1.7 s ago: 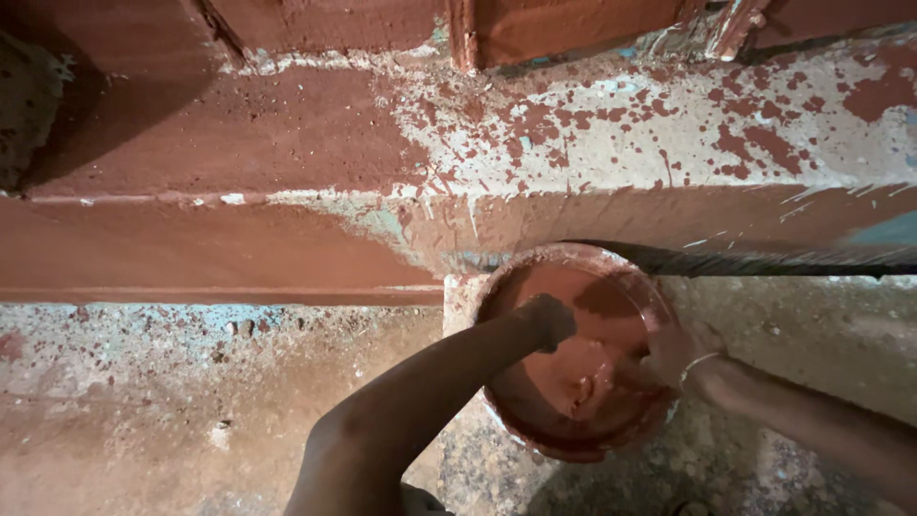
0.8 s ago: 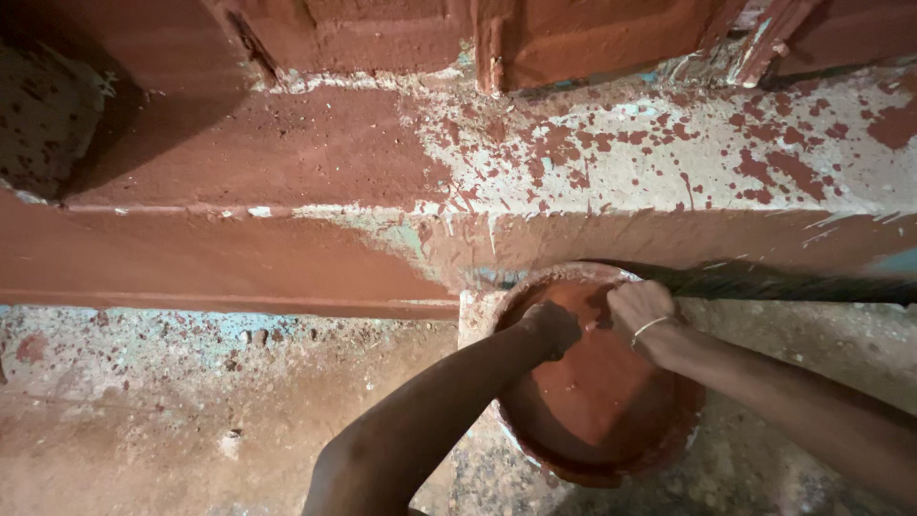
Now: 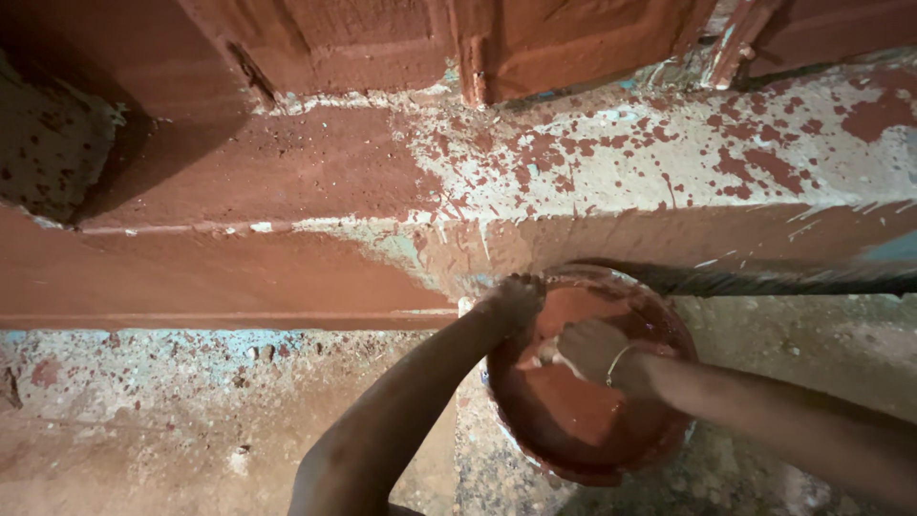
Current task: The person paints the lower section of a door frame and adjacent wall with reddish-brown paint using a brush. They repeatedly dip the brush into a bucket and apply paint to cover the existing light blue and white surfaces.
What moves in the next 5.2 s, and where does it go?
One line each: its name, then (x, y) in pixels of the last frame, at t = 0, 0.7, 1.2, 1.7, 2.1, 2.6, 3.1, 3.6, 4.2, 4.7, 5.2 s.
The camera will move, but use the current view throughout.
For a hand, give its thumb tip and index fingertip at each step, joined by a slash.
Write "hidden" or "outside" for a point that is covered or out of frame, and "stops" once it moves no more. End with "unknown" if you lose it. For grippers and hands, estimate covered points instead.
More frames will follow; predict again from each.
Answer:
wide paintbrush with wooden handle: (545, 355) (612, 393) (718, 341) (758, 356) (780, 351) (708, 338) (720, 348) (746, 362) (768, 368) (768, 339) (691, 329)
left hand: (528, 312)/(531, 288) (542, 338)/(557, 324) (563, 341)/(581, 330) (596, 342)/(612, 331) (594, 340)/(607, 333) (565, 336)/(576, 329) (585, 343)/(597, 334) (597, 343)/(607, 336) (597, 339)/(604, 333) (579, 344)/(585, 340) (550, 338)/(549, 332)
right hand: (566, 352)/(545, 355) (636, 411)/(629, 396) (777, 366)/(759, 337) (818, 374)/(808, 361) (833, 368)/(851, 366) (733, 331)/(755, 353) (749, 345)/(785, 364) (790, 371)/(812, 383) (779, 352)/(843, 384) (802, 327)/(806, 355) (705, 310)/(745, 332)

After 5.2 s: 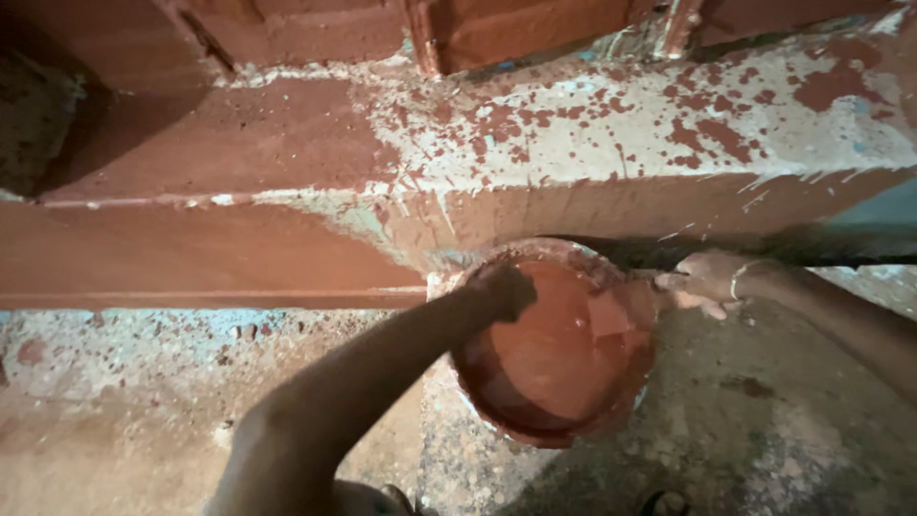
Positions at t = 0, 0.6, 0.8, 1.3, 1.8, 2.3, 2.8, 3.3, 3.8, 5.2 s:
wide paintbrush with wooden handle: (648, 300) (632, 298) (632, 298) (630, 300) (628, 307) (641, 310) (638, 304) (632, 303) (625, 327) (471, 486)
left hand: (515, 311)/(514, 305) (480, 304)/(470, 278) (473, 299)/(462, 312) (463, 306)/(458, 342) (465, 320)/(472, 321) (452, 340)/(445, 336) (451, 342)/(453, 356) (447, 334)/(451, 348) (428, 365)/(431, 381) (415, 486)/(448, 417)
right hand: (660, 281)/(699, 302) (629, 271)/(657, 280) (626, 278)/(655, 291) (602, 278)/(637, 289) (623, 289)/(651, 290) (627, 305)/(655, 302) (625, 306)/(655, 305) (629, 309)/(659, 310) (620, 334)/(652, 342) (464, 494)/(480, 512)

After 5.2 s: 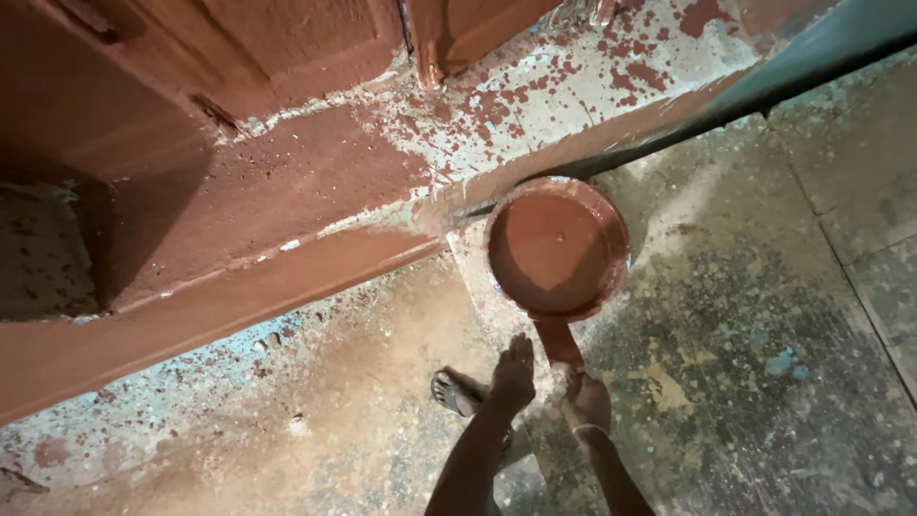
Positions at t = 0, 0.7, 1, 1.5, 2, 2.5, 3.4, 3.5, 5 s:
wide paintbrush with wooden handle: (565, 358) (554, 345) (572, 375) (509, 383) (163, 87) (181, 44) outside outside outside
left hand: (530, 374)/(530, 328) (531, 359)/(527, 318) (526, 379)/(512, 340) (401, 383)/(381, 355) (57, 171)/(59, 151) (97, 115)/(110, 103) (94, 41)/(109, 52) (116, 51)/(125, 56) (141, 55)/(98, 28)
right hand: (566, 363)/(573, 369) (549, 336)/(528, 346) (573, 375)/(559, 376) (496, 323)/(476, 324) (204, 128)/(210, 144) (201, 69)/(184, 102) outside/(87, 13) outside/(150, 17) outside

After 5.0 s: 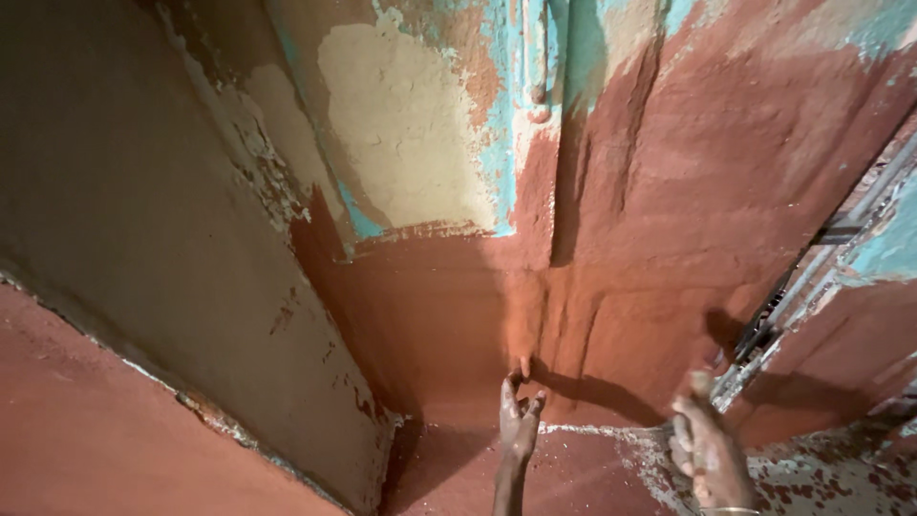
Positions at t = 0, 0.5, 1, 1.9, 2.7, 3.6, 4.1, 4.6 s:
wide paintbrush with wooden handle: (701, 378) (565, 364) (556, 361) (504, 378) (642, 361) (726, 342) (538, 378) (713, 395)
left hand: (541, 394)/(519, 369) (537, 402)/(520, 372) (534, 397)/(517, 369) (536, 376)/(523, 359) (546, 385)/(517, 358) (538, 383)/(509, 360) (542, 388)/(517, 357) (544, 393)/(517, 364)
right hand: (680, 398)/(681, 417) (546, 388)/(553, 408) (556, 395)/(563, 416) (508, 421)/(505, 419) (612, 375)/(614, 393) (715, 378)/(712, 379) (538, 418)/(553, 423) (692, 418)/(678, 410)

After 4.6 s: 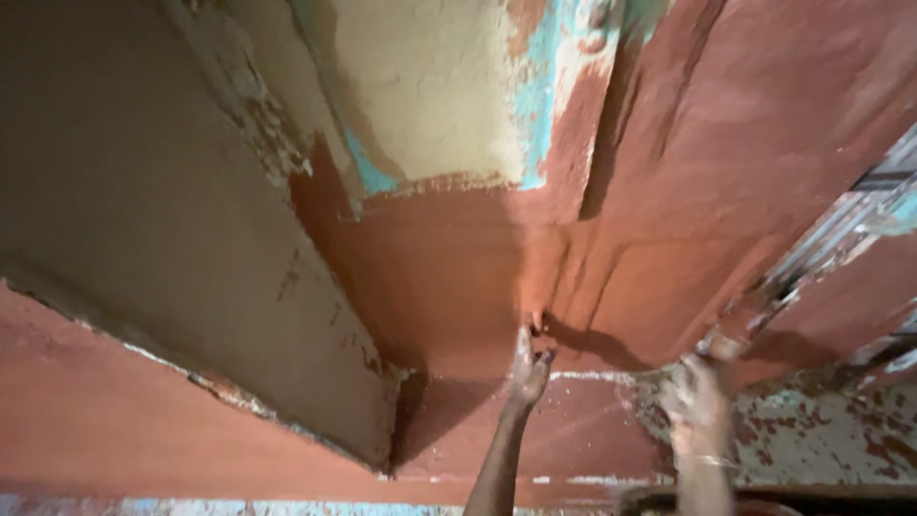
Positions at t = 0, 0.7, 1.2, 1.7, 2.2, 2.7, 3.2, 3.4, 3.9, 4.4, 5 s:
wide paintbrush with wooden handle: (725, 344) (629, 335) (597, 310) (598, 372) (619, 304) (583, 362) (591, 317) (580, 362) (608, 300) (587, 352) (572, 303)
left hand: (552, 345)/(523, 317) (546, 352)/(527, 314) (542, 348)/(532, 309) (537, 358)/(531, 313) stops
right hand: (703, 366)/(689, 360) (619, 366)/(621, 374) (585, 336)/(598, 330) (581, 379)/(583, 372) (592, 341)/(596, 310) (575, 381)/(576, 360) (578, 358)/(578, 335) (568, 388)/(567, 372) (600, 336)/(590, 322) (577, 382)/(574, 382) (572, 350)/(565, 331)

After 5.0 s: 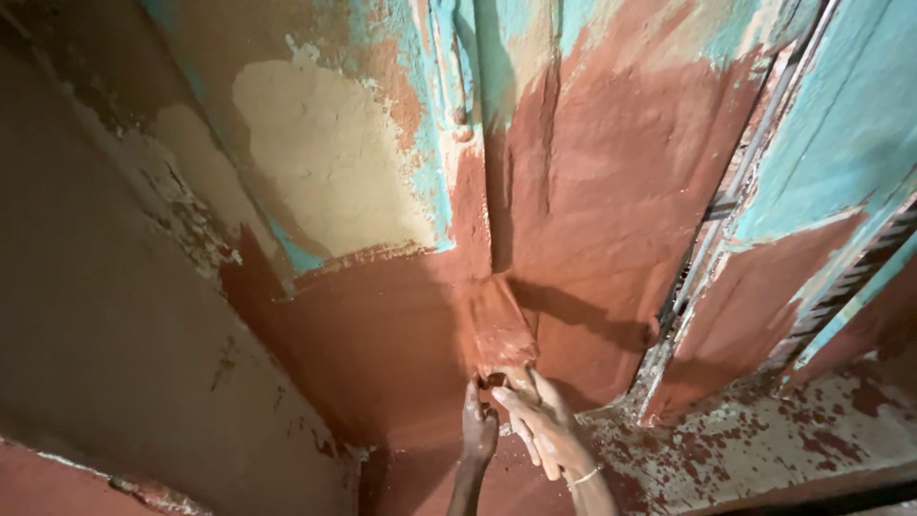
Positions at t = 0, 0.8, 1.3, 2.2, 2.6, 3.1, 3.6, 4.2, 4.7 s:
wide paintbrush with wooden handle: (507, 348) (540, 370) (554, 398) outside outside hidden hidden outside outside
left hand: (488, 408)/(475, 364) (489, 409)/(474, 367) (489, 406)/(476, 366) (566, 489)/(550, 454) outside outside (800, 512)/(798, 494) (882, 427)/(853, 404) outside
right hand: (513, 394)/(506, 377) (535, 400)/(522, 392) (543, 432)/(545, 416) outside outside outside (801, 500)/(788, 497) outside outside

